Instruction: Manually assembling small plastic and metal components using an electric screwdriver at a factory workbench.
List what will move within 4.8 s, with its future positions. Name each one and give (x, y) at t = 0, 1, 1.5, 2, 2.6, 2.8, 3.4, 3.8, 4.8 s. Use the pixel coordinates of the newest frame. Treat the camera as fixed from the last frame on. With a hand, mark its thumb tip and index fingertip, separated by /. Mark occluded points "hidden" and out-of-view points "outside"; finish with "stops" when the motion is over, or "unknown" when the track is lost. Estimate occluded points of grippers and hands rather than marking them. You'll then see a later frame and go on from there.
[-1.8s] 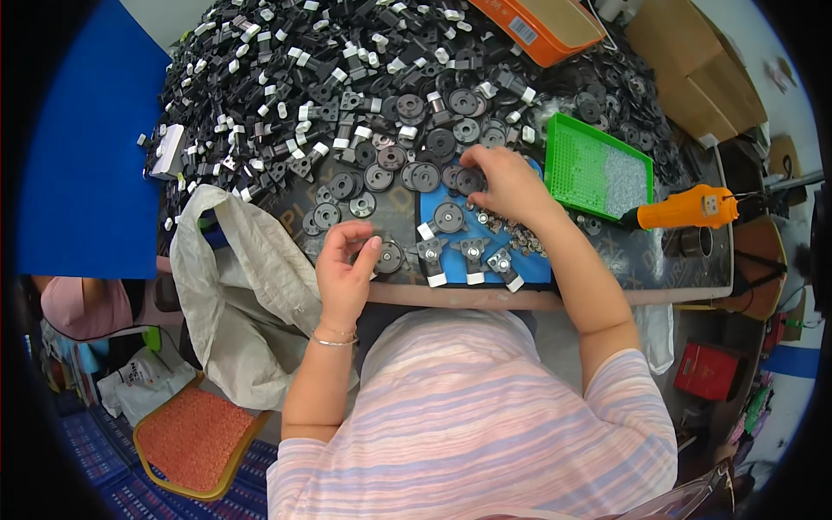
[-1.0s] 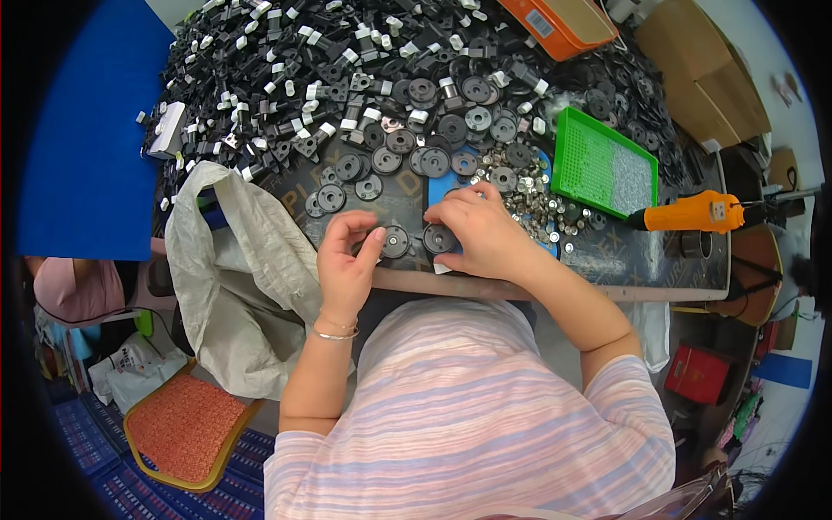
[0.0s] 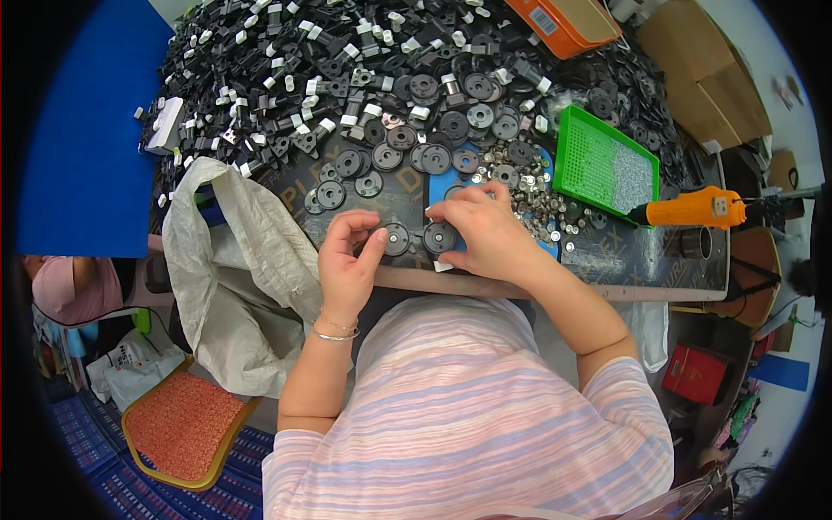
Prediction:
black plastic disc: (435, 159) (431, 166) (472, 214) (479, 238) (485, 235) (487, 237) (480, 241) (478, 239) hidden
right hand: (445, 262)/(432, 216) (431, 180)/(422, 159) (479, 203)/(475, 193) (484, 235)/(482, 220) (482, 249)/(479, 215) (479, 258)/(482, 220) (485, 260)/(476, 226) (483, 265)/(472, 226) (513, 282)/(528, 250)

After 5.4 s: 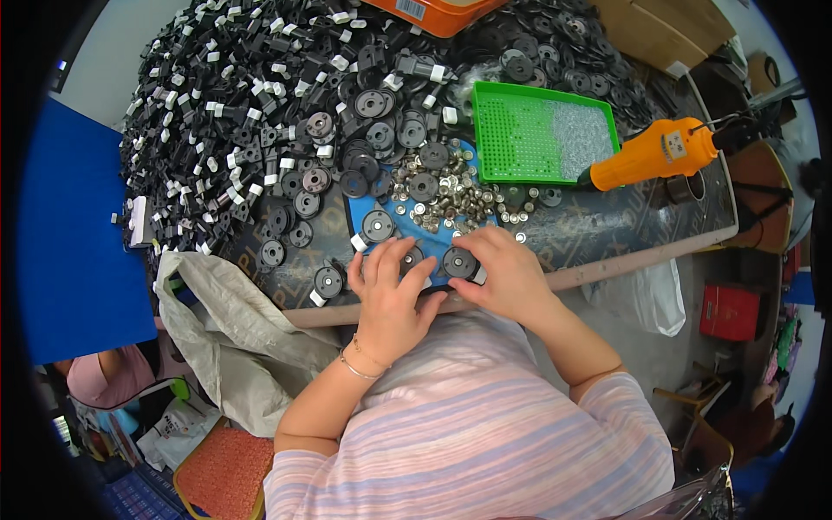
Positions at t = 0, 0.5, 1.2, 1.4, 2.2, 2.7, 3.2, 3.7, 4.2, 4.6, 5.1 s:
orange electric screwdriver: (651, 155) (654, 156) (604, 129) (600, 127) (594, 250) (576, 265) (572, 267) (644, 208) (600, 141) (605, 137) (561, 243)
left hand: (436, 297)/(432, 264) (451, 284)/(465, 241) (469, 279)/(467, 243) stops
right hand: (455, 284)/(459, 243) (604, 166)/(673, 128) (568, 117)/(581, 100) (560, 115)/(575, 98) (541, 268)/(541, 225) (513, 278)/(523, 240) (501, 278)/(510, 247) (607, 226)/(599, 183) (558, 136)/(565, 116) (558, 133)/(567, 112) (490, 267)/(494, 233)

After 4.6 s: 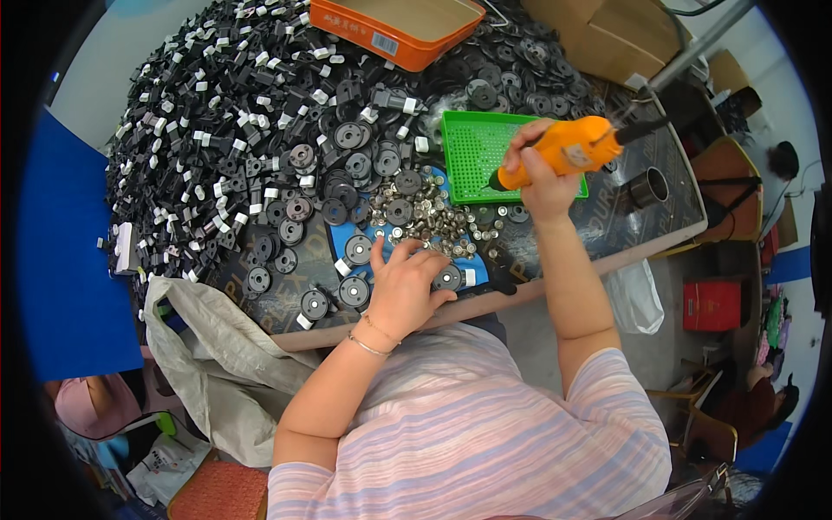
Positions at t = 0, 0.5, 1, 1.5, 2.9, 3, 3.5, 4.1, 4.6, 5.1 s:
orange electric screwdriver: (563, 151) (528, 245) (502, 246) (576, 162) (537, 258) (528, 261) (507, 272) (606, 175) (562, 145) (560, 140)
left hand: (450, 297)/(446, 263) (450, 292)/(447, 263) (448, 290)/(446, 259) (446, 297)/(445, 263) (444, 295)/(448, 262) (444, 295)/(448, 263) (445, 287)/(447, 263) (388, 268)/(364, 222) (372, 265)/(350, 229) (372, 260)/(346, 229)
right hand: (520, 152)/(527, 132) (465, 273)/(467, 243) (442, 279)/(443, 251) (532, 159)/(545, 142) (480, 291)/(478, 256) (470, 294)/(467, 262) (446, 313)/(447, 286) (576, 178)/(578, 153) (523, 141)/(538, 126) (522, 137)/(534, 123)

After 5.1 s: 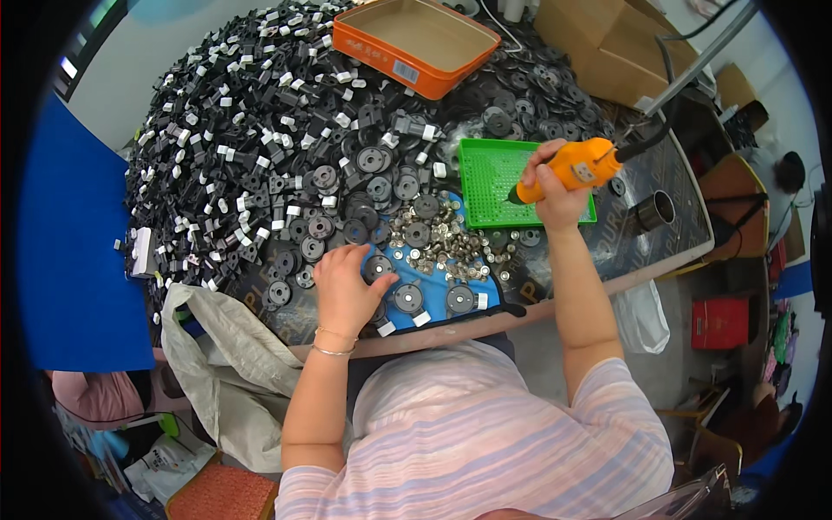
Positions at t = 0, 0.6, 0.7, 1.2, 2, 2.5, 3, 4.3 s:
orange electric screwdriver: (569, 169) (438, 220) (421, 217) (390, 219) (568, 172) (562, 175) (585, 174) (567, 179)
left hand: (390, 279)/(365, 249) (392, 276)/(370, 250) (393, 277)/(373, 254) (397, 279)/(379, 267) (393, 279)/(380, 253) stops
right hand: (534, 166)/(546, 153) (385, 252)/(386, 225) (373, 250)/(373, 222) (354, 254)/(353, 232) (531, 172)/(543, 152) (523, 177)/(533, 158) (544, 174)/(553, 156) (524, 181)/(537, 163)

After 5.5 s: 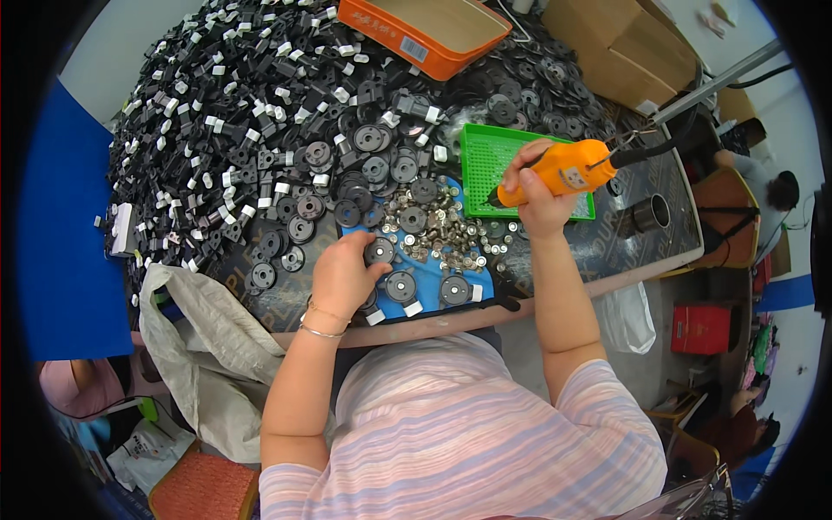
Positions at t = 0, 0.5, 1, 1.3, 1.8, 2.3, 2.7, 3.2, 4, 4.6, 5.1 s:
orange electric screwdriver: (559, 172) (442, 209) (394, 212) (558, 147) (535, 124) (536, 119) (550, 216) (469, 247) (473, 244) (497, 248) (459, 257)
right hand: (516, 171)/(530, 155) (378, 250)/(377, 219) (350, 254)/(351, 233) (503, 146)/(518, 126) (495, 120)/(510, 104) (496, 113)/(510, 99) (505, 237)/(500, 206) (405, 281)/(403, 254) (416, 294)/(406, 254) (470, 285)/(447, 243) (411, 299)/(400, 259)

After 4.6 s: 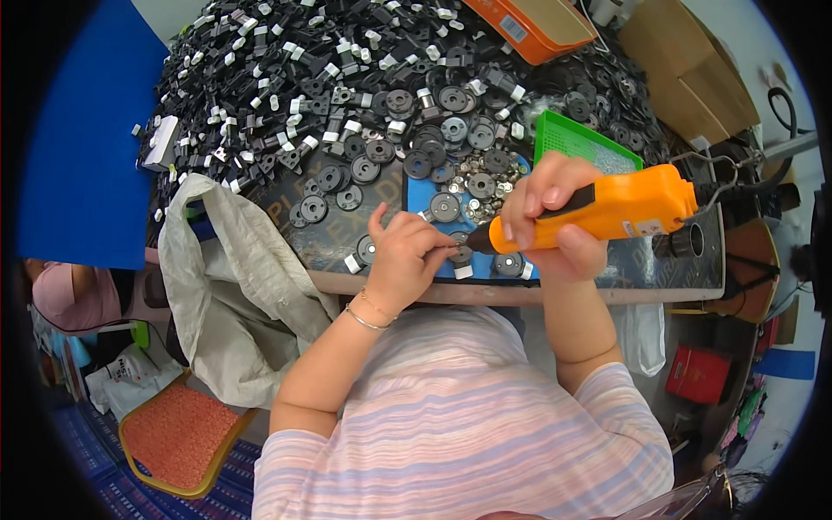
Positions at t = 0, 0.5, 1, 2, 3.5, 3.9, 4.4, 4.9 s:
orange electric screwdriver: (598, 211) (562, 212) (481, 198) (651, 176) (651, 176) (650, 179) (637, 211) (434, 198)
left hand: (450, 251)/(448, 248) (448, 263)/(432, 235) (431, 264)/(413, 236) (433, 269)/(412, 241) (433, 266)/(411, 234) (434, 266)/(410, 234) (394, 277)/(363, 230) (397, 263)/(377, 234)
right hand: (568, 239)/(551, 197) (509, 242)/(500, 204) (419, 229)/(422, 204) (622, 161)/(637, 153) (621, 161)/(634, 154) (620, 163)/(633, 157) (621, 215)/(615, 186) (370, 234)/(374, 205)

